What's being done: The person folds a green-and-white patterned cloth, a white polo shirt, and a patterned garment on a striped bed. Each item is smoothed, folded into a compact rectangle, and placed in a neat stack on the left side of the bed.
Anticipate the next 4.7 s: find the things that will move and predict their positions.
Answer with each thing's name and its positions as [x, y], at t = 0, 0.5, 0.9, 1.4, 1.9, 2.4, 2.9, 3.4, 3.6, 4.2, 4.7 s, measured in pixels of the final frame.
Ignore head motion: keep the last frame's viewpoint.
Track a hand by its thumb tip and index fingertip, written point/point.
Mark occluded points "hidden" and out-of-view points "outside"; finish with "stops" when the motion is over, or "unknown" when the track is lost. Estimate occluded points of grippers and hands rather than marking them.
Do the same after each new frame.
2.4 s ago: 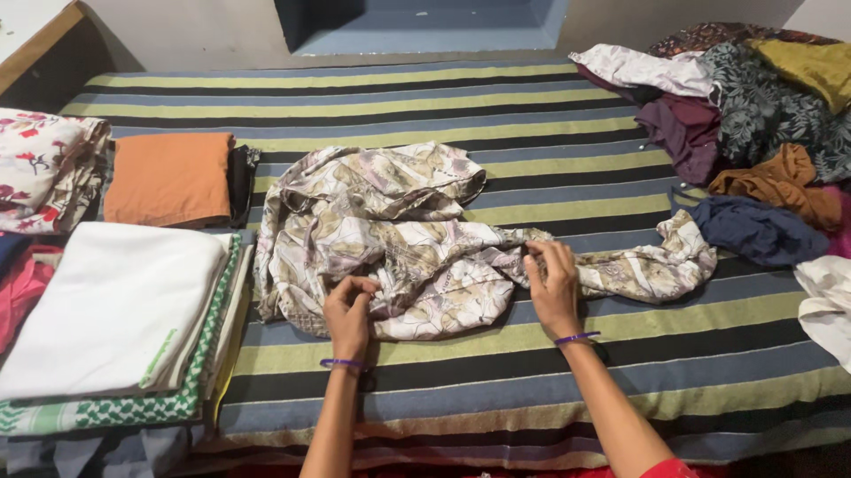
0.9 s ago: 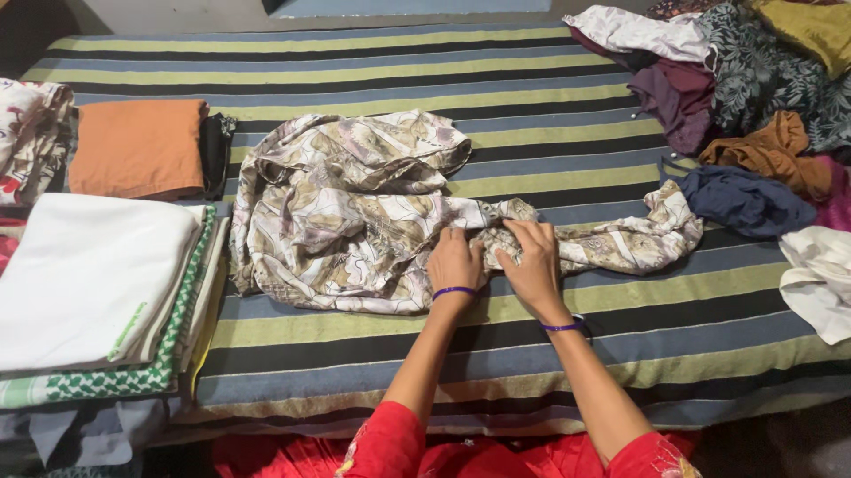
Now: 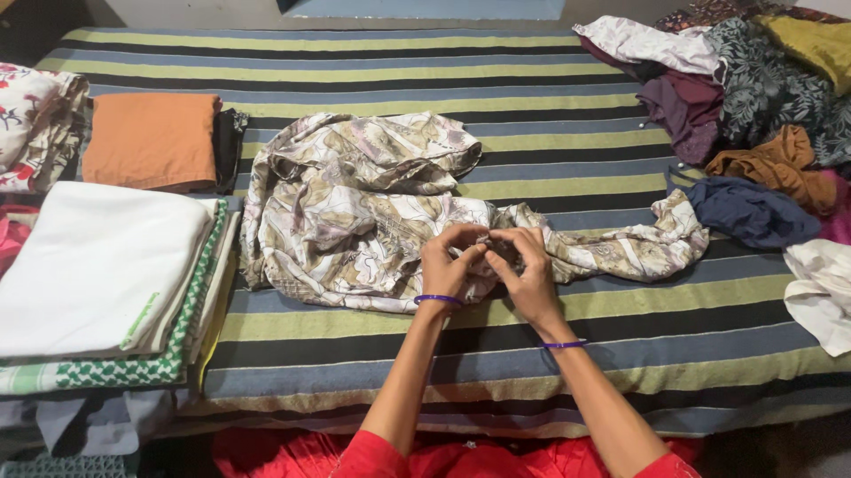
beige and mauve floral patterned garment: [399, 219] [394, 220] [402, 224] [399, 217] [372, 221] [371, 224] [363, 222] [435, 220] [453, 212] [488, 223] [449, 216]
left hand: [480, 249]/[482, 232] [477, 255]/[476, 244] [396, 292]/[390, 267] [391, 242]/[393, 237] [446, 189]/[442, 193] [459, 193]/[458, 199] [463, 195]/[458, 163] [480, 111]/[479, 104] [496, 50]/[497, 40] outside [512, 61]/[527, 49]
right hand: [490, 257]/[495, 240] [482, 266]/[491, 257] [489, 258]/[495, 253] [484, 228]/[486, 232] [482, 187]/[485, 202] [468, 207]/[474, 207] [481, 205]/[481, 199] [522, 214]/[522, 183] [539, 224]/[556, 175] [579, 202]/[579, 188] [518, 254]/[500, 223]

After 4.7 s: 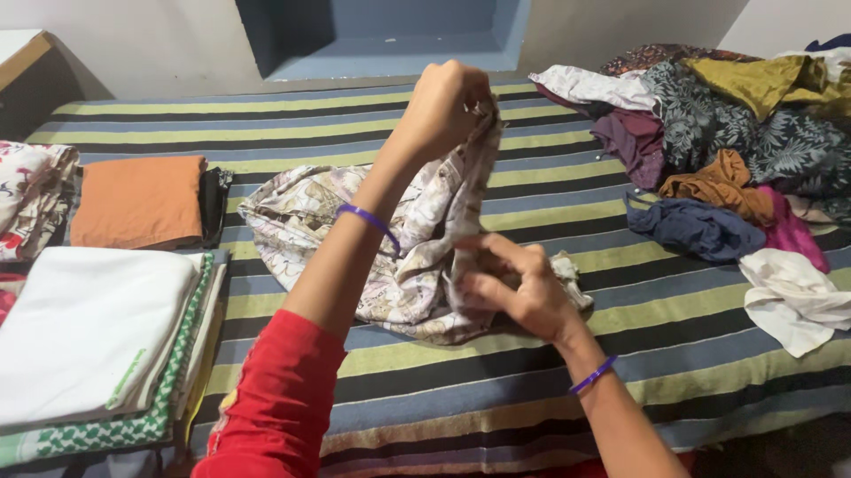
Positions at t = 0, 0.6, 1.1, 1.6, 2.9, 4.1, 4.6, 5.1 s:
beige and mauve floral patterned garment: [425, 246] [426, 253] [430, 255] [432, 226] [462, 272] [460, 238] [469, 222] [468, 244]
left hand: [470, 107]/[482, 96] [464, 158]/[479, 150] [463, 195]/[455, 195] [327, 187]/[309, 188] [469, 198]/[445, 192] [418, 277]/[413, 272] [471, 240]/[453, 239] [435, 390]/[436, 368]
right hand: [487, 275]/[469, 248] [485, 178]/[471, 138] [498, 121]/[500, 125] [545, 81]/[546, 89] [483, 98]/[491, 99] [602, 46]/[608, 58] [595, 36]/[601, 48] [595, 49]/[600, 53]

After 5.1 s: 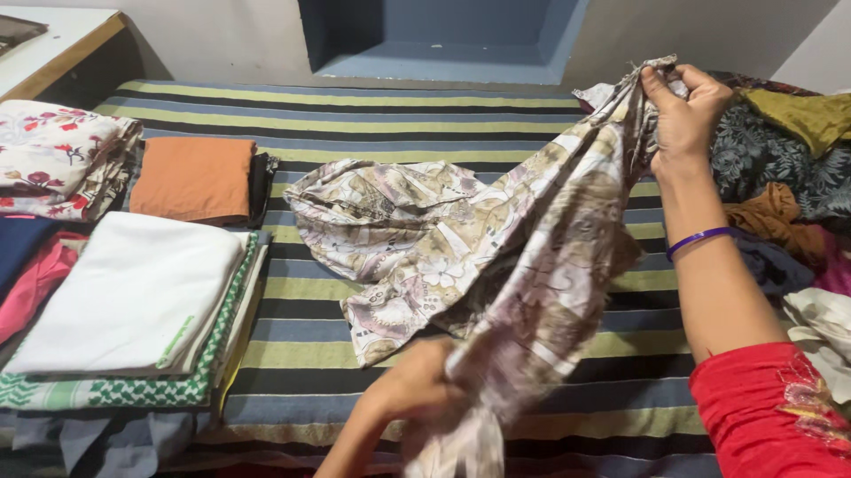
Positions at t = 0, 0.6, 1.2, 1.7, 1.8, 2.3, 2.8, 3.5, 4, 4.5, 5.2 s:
beige and mauve floral patterned garment: [499, 252] [487, 248] [486, 260] [490, 245] [487, 242] [467, 241] [461, 250] [505, 190] [548, 168] [550, 158] [577, 134]
left hand: [455, 394]/[457, 372] [417, 335]/[405, 314] [451, 383]/[425, 380] [315, 284]/[313, 275] [316, 282]/[312, 280] [354, 237]/[346, 222] [487, 158]/[478, 134] [474, 177]/[462, 142] [454, 225]/[466, 197] [381, 207]/[396, 196] [525, 192]/[518, 166]
right hand: [641, 71]/[645, 76] [630, 74]/[634, 82] [622, 78]/[626, 87] [673, 88]/[675, 94] [659, 107]/[663, 109] [586, 132]/[585, 140] [480, 172]/[480, 166] [685, 13]/outside outside outside outside

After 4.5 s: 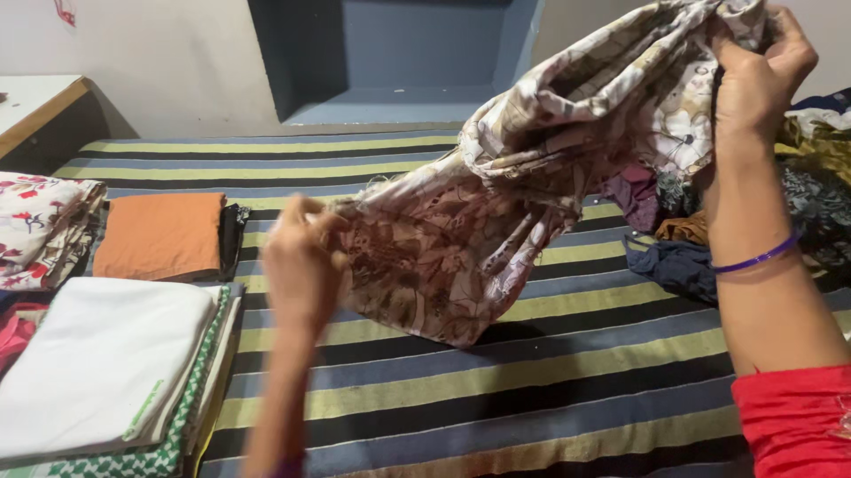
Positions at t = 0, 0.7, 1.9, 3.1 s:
beige and mauve floral patterned garment: [505, 193] [528, 169] [583, 210] [586, 224]
left hand: [349, 249]/[362, 237] [488, 224]/[480, 200] [488, 223]/[490, 216] [389, 191]/[395, 173]
right hand: [718, 36]/[738, 14] outside outside outside

